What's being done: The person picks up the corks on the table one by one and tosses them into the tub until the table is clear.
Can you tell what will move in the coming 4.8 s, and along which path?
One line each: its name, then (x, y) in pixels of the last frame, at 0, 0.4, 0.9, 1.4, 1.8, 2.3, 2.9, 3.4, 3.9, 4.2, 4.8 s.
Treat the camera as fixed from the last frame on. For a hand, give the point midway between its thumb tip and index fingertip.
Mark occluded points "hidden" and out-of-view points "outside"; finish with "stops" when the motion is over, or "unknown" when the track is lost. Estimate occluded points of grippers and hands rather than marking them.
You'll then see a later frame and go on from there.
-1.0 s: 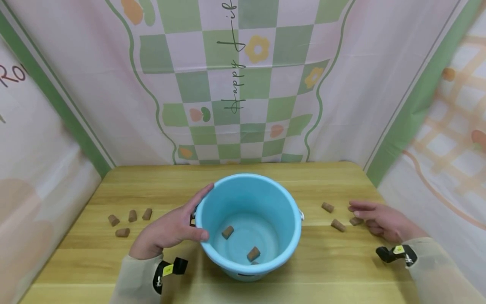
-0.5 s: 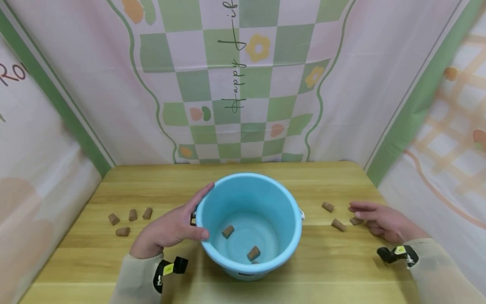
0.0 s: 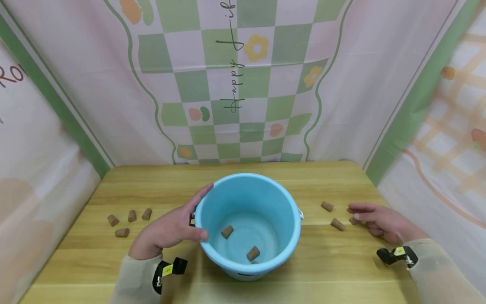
right hand: (362, 212) (362, 214) (361, 216) (365, 218) (366, 218) (373, 218) stops

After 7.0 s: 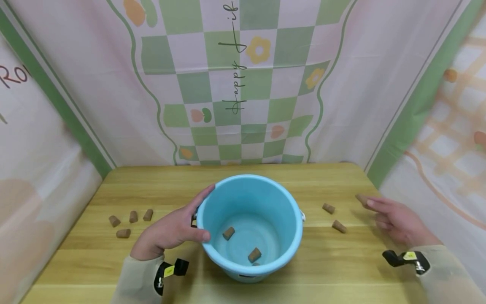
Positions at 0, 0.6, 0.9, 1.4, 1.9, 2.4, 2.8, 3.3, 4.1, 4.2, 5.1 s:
brown cork: (363, 200) (354, 190) (349, 186) (342, 182) (331, 180) (321, 181) (316, 183) (309, 185) (297, 191) (295, 191) (287, 192)
right hand: (375, 200) (366, 191) (362, 187) (355, 183) (345, 180) (334, 181) (330, 183) (322, 185) (311, 190) (310, 191) (301, 191)

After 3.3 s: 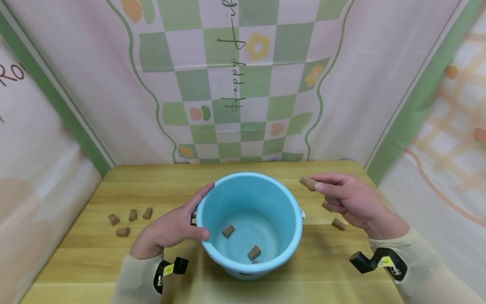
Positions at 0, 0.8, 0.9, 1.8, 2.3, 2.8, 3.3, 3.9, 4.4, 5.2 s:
brown cork: (308, 183) (296, 189) (294, 189) (287, 190) (223, 246) stops
right hand: (322, 183) (311, 188) (309, 189) (300, 189) (303, 185) (312, 182) (321, 177) (330, 176) (339, 178) (345, 192)

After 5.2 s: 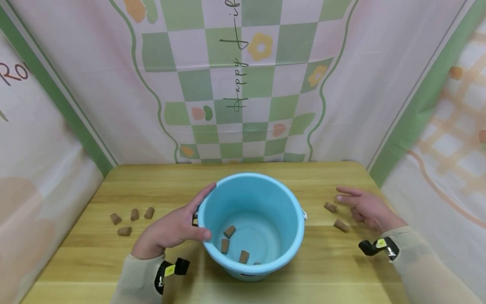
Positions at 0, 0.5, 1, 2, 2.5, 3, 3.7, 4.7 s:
right hand: (347, 193) (348, 197) (346, 199) (342, 202) (341, 203) (340, 203) (347, 203) (348, 202)

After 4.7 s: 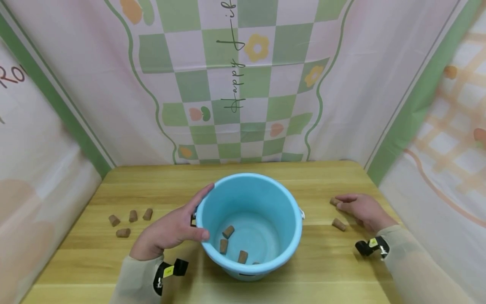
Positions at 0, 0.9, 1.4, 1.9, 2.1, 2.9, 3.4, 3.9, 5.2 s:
brown cork: (336, 202) (341, 194) (332, 181) (324, 177) (319, 178) (305, 192) (296, 199) (293, 205) (243, 236)
right hand: (346, 201) (351, 194) (343, 181) (334, 177) (330, 179) (316, 191) (308, 199) (304, 205) (302, 210)

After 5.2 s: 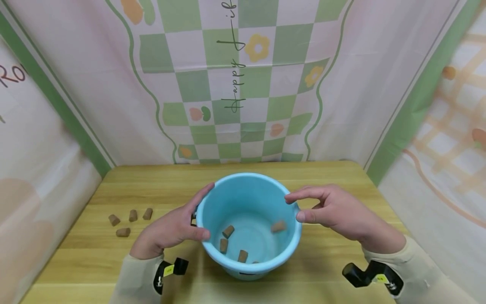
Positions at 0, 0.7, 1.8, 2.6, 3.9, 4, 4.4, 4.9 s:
right hand: (302, 209) (305, 206) (329, 185) (343, 187) (351, 207) (351, 209) (349, 212) (347, 213)

